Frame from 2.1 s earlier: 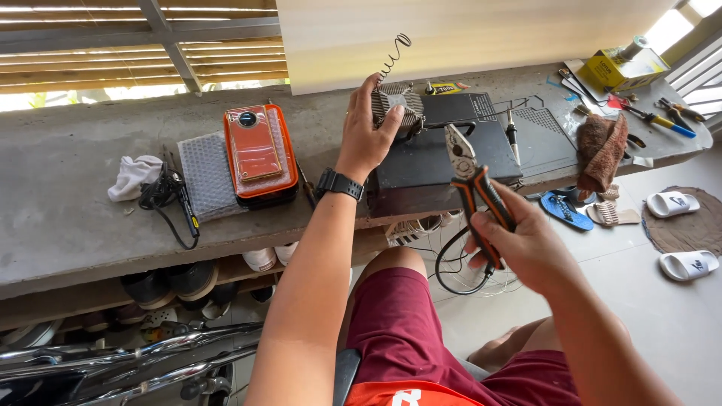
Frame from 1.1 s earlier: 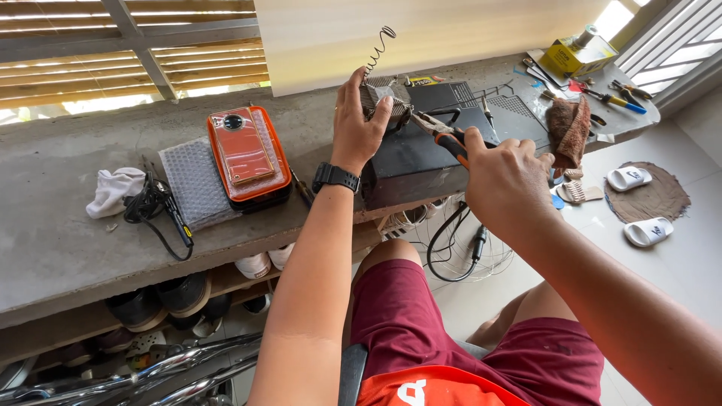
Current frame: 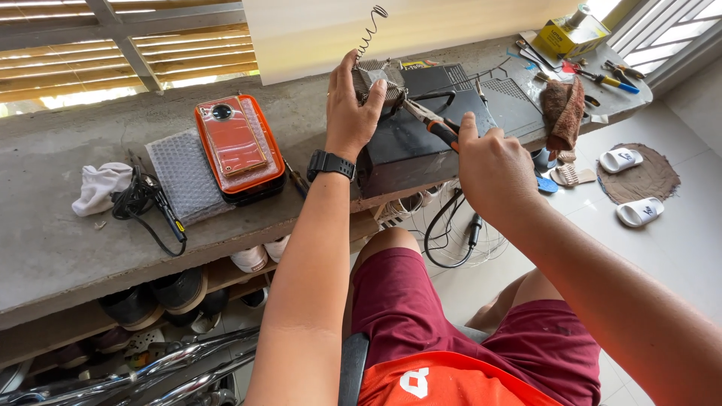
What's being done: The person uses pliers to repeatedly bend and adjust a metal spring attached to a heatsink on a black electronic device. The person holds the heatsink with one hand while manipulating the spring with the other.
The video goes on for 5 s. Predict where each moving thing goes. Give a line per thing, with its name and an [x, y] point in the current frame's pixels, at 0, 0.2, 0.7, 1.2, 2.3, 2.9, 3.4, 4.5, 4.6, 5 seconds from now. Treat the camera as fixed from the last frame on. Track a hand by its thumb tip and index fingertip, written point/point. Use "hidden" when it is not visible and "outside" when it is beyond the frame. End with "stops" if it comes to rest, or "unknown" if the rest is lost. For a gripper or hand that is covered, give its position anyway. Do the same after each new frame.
orange and black pliers: [440, 127] [442, 127] [433, 134] [434, 138] [431, 130] [454, 161] [464, 154] [482, 101] [476, 97] [474, 101]
black metal device with handle: [420, 130] [420, 130] [420, 130] [420, 130] [420, 130] [420, 130] [420, 130] [382, 120] [375, 117] [383, 111]
finned heatsink with coiled spring: [377, 82] [378, 82] [378, 82] [377, 83] [370, 79] [371, 78] [376, 81] [337, 81] [330, 81] [339, 72]
left hand: [380, 81]/[356, 50] [381, 81]/[356, 50] [381, 81]/[358, 52] [380, 80]/[357, 53] [376, 79]/[351, 48] [378, 76]/[346, 45] [378, 106]/[338, 58] [305, 123]/[296, 122] [299, 122]/[290, 120] [321, 103]/[305, 103]
right hand: [477, 154]/[471, 112] [484, 155]/[473, 112] [440, 166]/[457, 170] [424, 159]/[439, 166] [437, 132]/[415, 143] [464, 175]/[433, 172] [464, 182]/[450, 174] [466, 130]/[466, 120] [462, 123]/[462, 114] [465, 123]/[461, 126]

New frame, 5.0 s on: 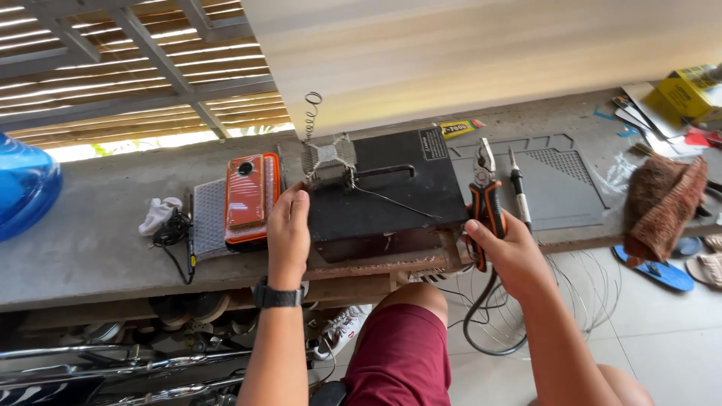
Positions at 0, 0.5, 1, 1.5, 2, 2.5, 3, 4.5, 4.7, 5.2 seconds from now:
orange and black pliers: [486, 198] [486, 196] [483, 197] [500, 190] [431, 197] [409, 180] [391, 183] [388, 183] [386, 183] [394, 187]
short thin wire piece: [395, 203] [395, 203] [345, 198] [353, 199] [354, 201] [354, 198] [346, 192] stops
left hand: [300, 189]/[298, 180] [408, 212]/[401, 190] [411, 210]/[387, 219] [377, 236]/[404, 219] [392, 230]/[403, 229] [385, 229]/[401, 232] [387, 226]/[394, 237] stops
right hand: [467, 223]/[467, 224] [472, 220]/[471, 223] [470, 217]/[467, 219] [494, 219]/[491, 212] [443, 215]/[436, 193] [433, 185]/[427, 163] [444, 176]/[425, 173] [437, 171]/[411, 161] [428, 171]/[416, 163] [423, 193]/[435, 174]

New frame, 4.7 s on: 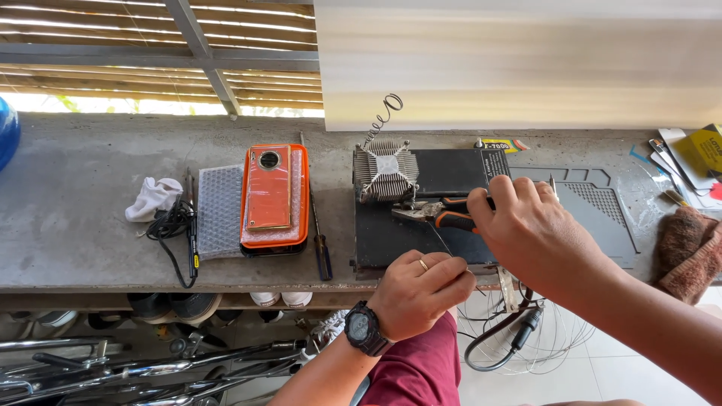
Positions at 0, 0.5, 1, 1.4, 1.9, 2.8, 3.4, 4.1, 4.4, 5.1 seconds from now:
orange and black pliers: [448, 213] [446, 213] [447, 212] [447, 210] [444, 208] [566, 221] [596, 240] [512, 247] [508, 252] [461, 294]
short thin wire piece: [440, 239] [439, 239] [439, 239] [439, 241] [438, 241] hidden hidden hidden [407, 269] hidden
left hand: [464, 274]/[470, 282] [461, 273]/[468, 283] [460, 272]/[470, 279] [459, 276]/[473, 279] [464, 281]/[471, 281] [420, 206]/[422, 200] [411, 204]/[405, 197] [444, 269]/[449, 276] [381, 262]/[383, 269] [330, 263]/[341, 250]
right hand: [502, 209]/[489, 198] [480, 226]/[496, 208] [504, 209]/[499, 210] [496, 208]/[489, 198] [494, 211]/[480, 188] [573, 246]/[554, 239] [595, 280]/[548, 246] [515, 276]/[479, 250] [507, 288]/[478, 259] [465, 325]/[433, 298]

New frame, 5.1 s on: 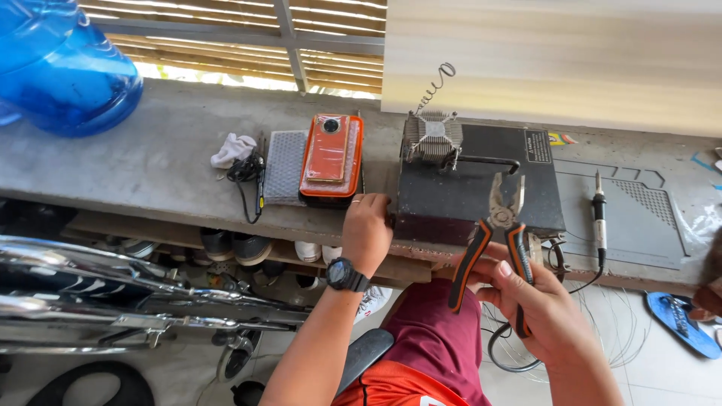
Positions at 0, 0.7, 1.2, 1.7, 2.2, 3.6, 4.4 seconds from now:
orange and black pliers: [498, 242] [495, 219] [484, 210] [479, 206] [483, 209] [473, 200] [476, 204]
finned heatsink with coiled spring: [433, 135] [433, 135] [442, 124] stops
left hand: [376, 219]/[389, 208] [412, 170]/[420, 164] [442, 136]/[457, 132] [442, 136]/[459, 134] [455, 146]/[461, 145] stops
right hand: [498, 266]/[470, 247] [497, 247]/[506, 257] [496, 249]/[501, 250] [479, 238]/[498, 242] [471, 244]/[488, 249] [473, 240]/[484, 240] [475, 235]/[486, 243]

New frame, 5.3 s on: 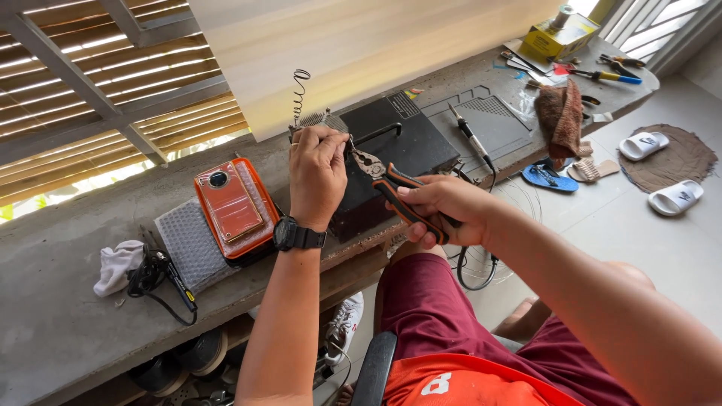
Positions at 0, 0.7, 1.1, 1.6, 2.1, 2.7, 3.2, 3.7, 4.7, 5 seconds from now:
orange and black pliers: [393, 186] [395, 191] [401, 178] [392, 173] [389, 175] [394, 178] [385, 195] [380, 196] [372, 194] [394, 214]
right hand: [397, 191]/[392, 196] [402, 220]/[412, 226] [415, 205]/[427, 204] [423, 204]/[422, 171] [423, 201]/[419, 175] [399, 199]/[412, 207] [387, 205]/[383, 206] [386, 207]/[377, 211] [386, 202]/[347, 204] [394, 237]/[384, 235]

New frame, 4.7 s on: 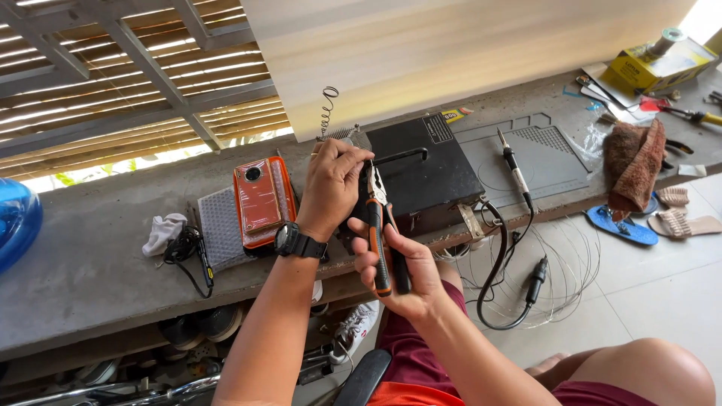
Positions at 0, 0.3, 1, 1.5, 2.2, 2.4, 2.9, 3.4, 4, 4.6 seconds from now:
orange and black pliers: [378, 217] [397, 240] [406, 211] [408, 205] [407, 202] [408, 202] [400, 200] [402, 200] [396, 205] [388, 213]
left hand: [361, 160]/[372, 156] [355, 159]/[368, 152] [344, 169]/[307, 129] [345, 179]/[302, 133] [339, 183]/[297, 135] [341, 179]/[299, 133] [339, 175]/[303, 133] [341, 178]/[305, 133] [353, 156]/[320, 115] [349, 154]/[321, 117]
right hand: [390, 228]/[352, 222] [390, 264]/[385, 259] [413, 243]/[416, 228] [414, 238]/[419, 225] [418, 230]/[429, 235] [418, 229]/[428, 235] [415, 228]/[423, 232] [414, 227]/[421, 231] [400, 237]/[406, 240] [386, 226]/[380, 221]

